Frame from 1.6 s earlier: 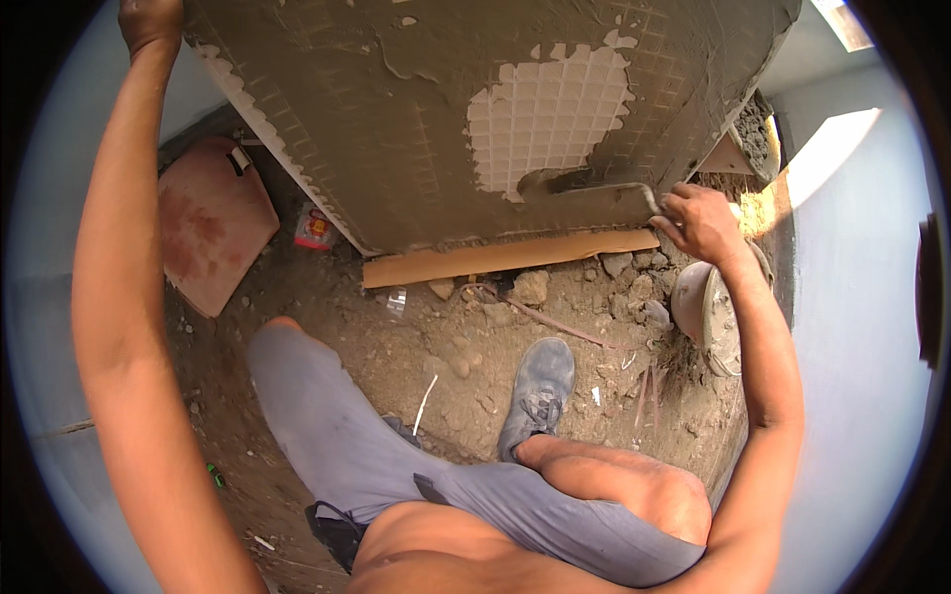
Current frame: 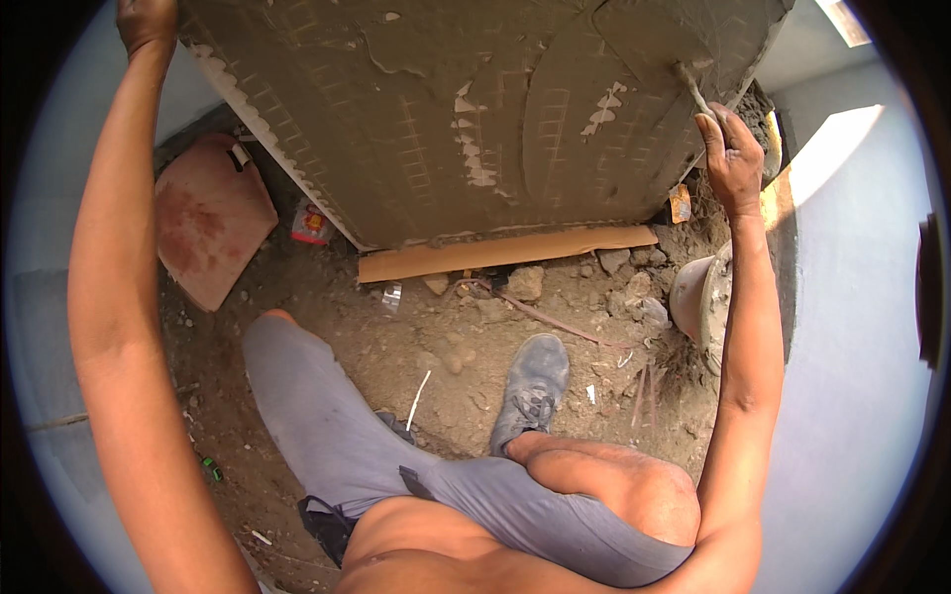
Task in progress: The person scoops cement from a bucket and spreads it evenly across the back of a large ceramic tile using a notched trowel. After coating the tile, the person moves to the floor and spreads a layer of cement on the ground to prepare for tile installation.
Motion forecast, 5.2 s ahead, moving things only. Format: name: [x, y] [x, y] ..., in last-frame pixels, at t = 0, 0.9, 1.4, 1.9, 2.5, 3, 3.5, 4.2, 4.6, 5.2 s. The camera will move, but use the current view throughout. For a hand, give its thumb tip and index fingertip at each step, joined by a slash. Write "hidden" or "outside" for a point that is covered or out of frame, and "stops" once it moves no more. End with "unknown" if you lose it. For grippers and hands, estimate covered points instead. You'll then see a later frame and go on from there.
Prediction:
cement-coated trowel with pale handle: [681, 71] [594, 175] [643, 142] [693, 117] [601, 12] [581, 148] [471, 80] [698, 123] [753, 338] [739, 364]
right hand: [698, 122]/[705, 110] [617, 205]/[629, 192] [661, 176]/[674, 160] [701, 161]/[709, 149] [631, 69]/[651, 48] [613, 184]/[629, 173] [506, 118]/[525, 91] [704, 174]/[690, 176] [735, 382]/[749, 379] [613, 445]/[600, 433]

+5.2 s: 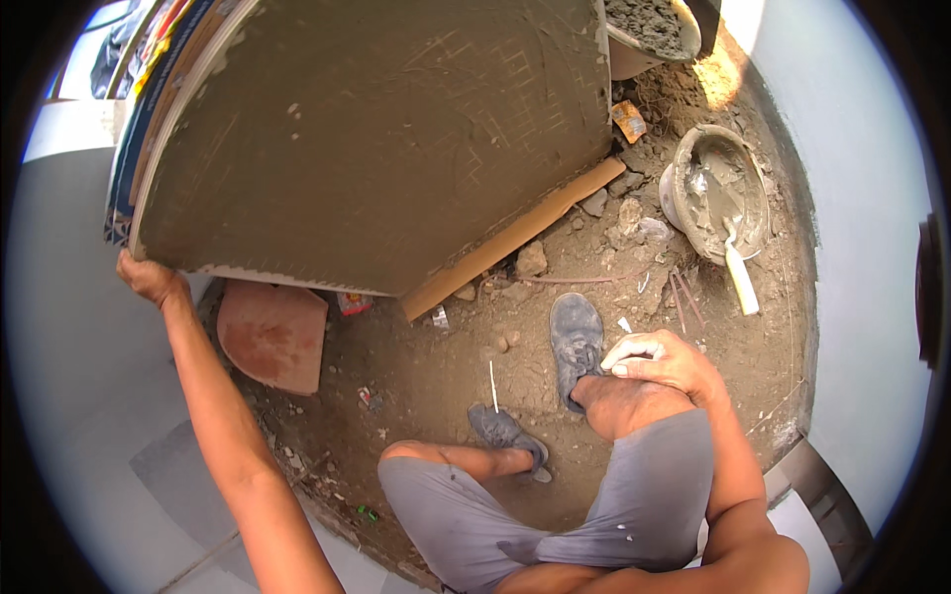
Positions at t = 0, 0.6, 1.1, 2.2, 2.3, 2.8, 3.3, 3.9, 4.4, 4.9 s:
large white mortar bucket: [648, 33] [648, 33] [648, 33] outside outside [680, 226] [531, 471] [569, 552] [678, 535] [640, 577]
left hand: [125, 251]/[126, 241] [95, 119]/[96, 119] outside outside outside outside outside [557, 468]/[540, 458] [725, 534]/[716, 514] [699, 556]/[702, 534]
right hand: [618, 375]/[609, 367] [690, 486]/[691, 496] [655, 53]/[650, 61] outside/[726, 3] outside [769, 252]/[687, 396] [531, 524]/[492, 523] outside [659, 575]/[657, 559] outside

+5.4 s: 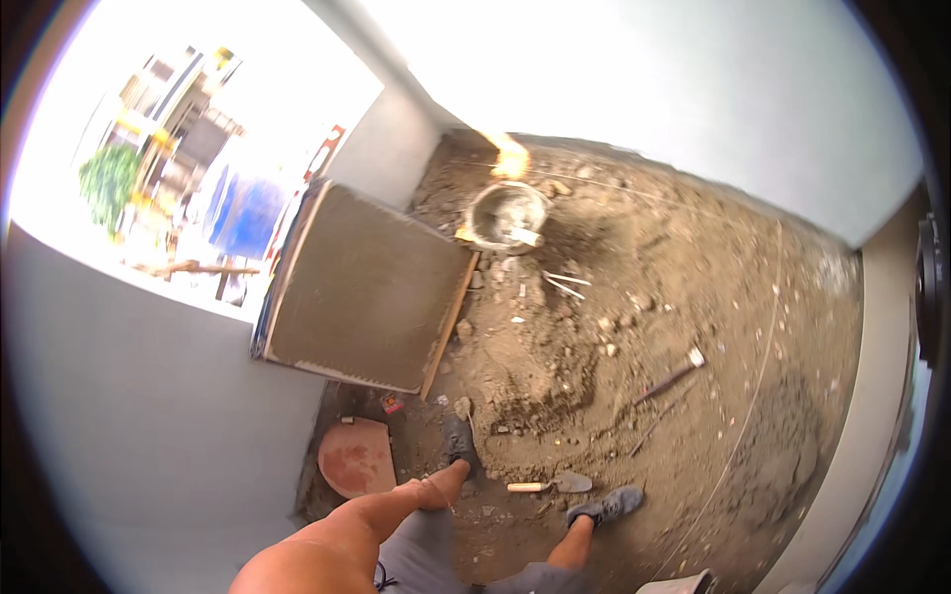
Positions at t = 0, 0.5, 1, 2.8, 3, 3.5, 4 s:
large white mortar bucket: [676, 585] [293, 205] hidden hidden hidden hidden hidden
rounded steel trowel with wooden handle: [553, 484] [553, 484] [553, 484] [676, 472] [691, 470] [674, 554] [718, 506]
left hand: [452, 501]/[431, 486] [441, 498]/[432, 489] [446, 507]/[436, 504] [484, 587]/[486, 573] [528, 578]/[526, 561] [585, 561]/[584, 543] [627, 510]/[627, 492]
right hand: outside [321, 217]/[333, 174] [487, 352]/[498, 339] [672, 506]/[691, 488] [683, 506]/[702, 491] [646, 568]/[654, 576] [699, 512]/[689, 521]

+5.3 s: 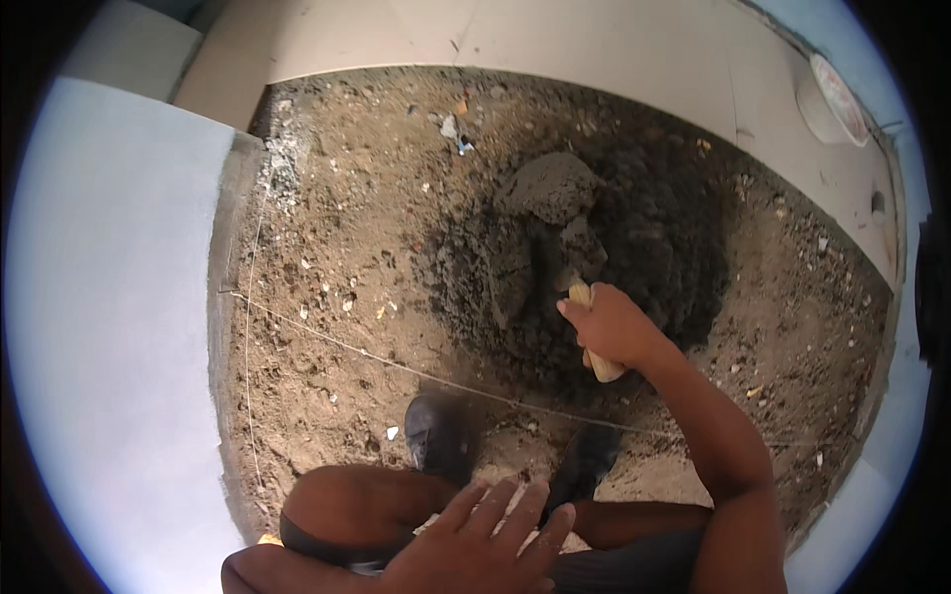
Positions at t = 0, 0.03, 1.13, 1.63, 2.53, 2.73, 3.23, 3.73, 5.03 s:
rounded steel trowel with wooden handle: [576, 288] [576, 285] [511, 73] [488, 69] [625, 101] [656, 115] [722, 148] [762, 171] [791, 219]
left hand: [545, 592]/[568, 513] [552, 582]/[577, 503] [494, 549]/[510, 515] [487, 535]/[500, 503] [461, 538]/[483, 502] [481, 561]/[502, 510] [522, 550]/[529, 499] [504, 526]/[493, 477] [489, 550]/[487, 498]
right hand: [564, 301]/[584, 311] [571, 299]/[591, 309] [531, 110]/[551, 98] [502, 88]/[521, 78] [637, 122]/[656, 118] [673, 142]/[689, 138] [737, 180]/[749, 180] [773, 200]/[783, 195] [797, 261]/[806, 266]

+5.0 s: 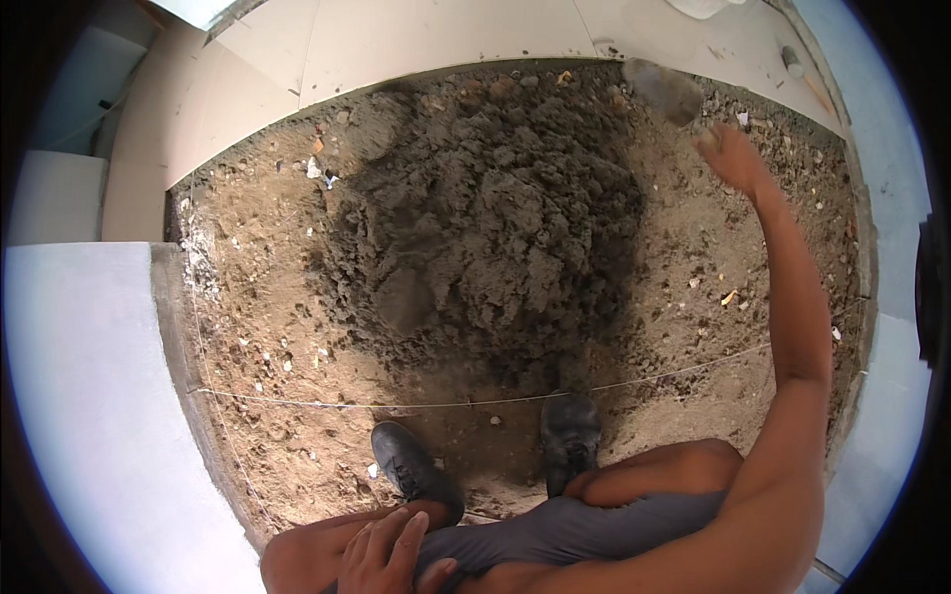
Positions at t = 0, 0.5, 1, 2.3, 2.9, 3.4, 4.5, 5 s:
rounded steel trowel with wooden handle: [673, 101] [601, 256] [483, 155] [378, 150] [323, 129] [400, 178] [499, 193] [348, 89]
left hand: [445, 568]/[418, 516] [447, 571]/[424, 525] [494, 582]/[491, 542] [350, 578]/[345, 544] [351, 582]/[350, 546] outside/[408, 567] outside/[404, 575] outside/[386, 576]
right hand: [700, 140]/[714, 140] [615, 283]/[639, 301] [530, 210]/[555, 201] [392, 160]/[436, 153] [357, 163]/[396, 163] [437, 202]/[471, 181] [494, 194]/[536, 226] [370, 120]/[390, 111]

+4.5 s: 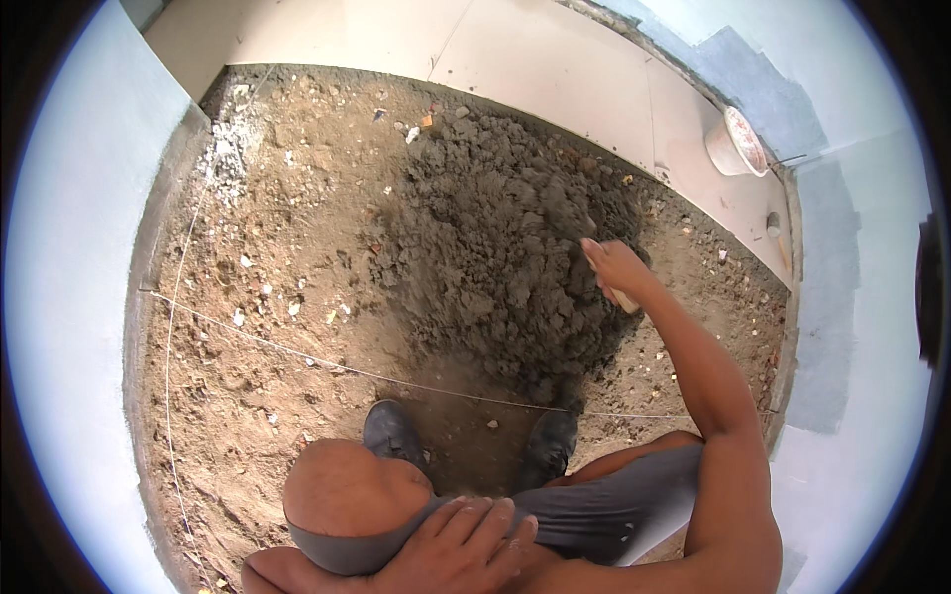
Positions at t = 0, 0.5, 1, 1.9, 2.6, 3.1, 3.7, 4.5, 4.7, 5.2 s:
rounded steel trowel with wooden handle: [590, 242] [507, 99] [645, 242] [545, 254] [553, 116] [484, 177] [594, 209] [564, 153] [527, 200] [669, 247]
left hand: [508, 568]/[532, 524] [508, 563]/[533, 520] [501, 560]/[519, 512] [525, 567]/[538, 517] [508, 578]/[511, 511] [504, 568]/[518, 523] [515, 569]/[530, 524] [509, 567]/[535, 525] [509, 568]/[534, 520] [503, 561]/[531, 507]
right hand: [589, 241]/[602, 276] [511, 134]/[523, 137] [661, 277]/[679, 293] [541, 246]/[555, 272] [550, 146]/[567, 147] [494, 204]/[520, 204] [591, 229]/[603, 246] [570, 198]/[584, 207] [540, 220]/[556, 229] [670, 282]/[678, 293]

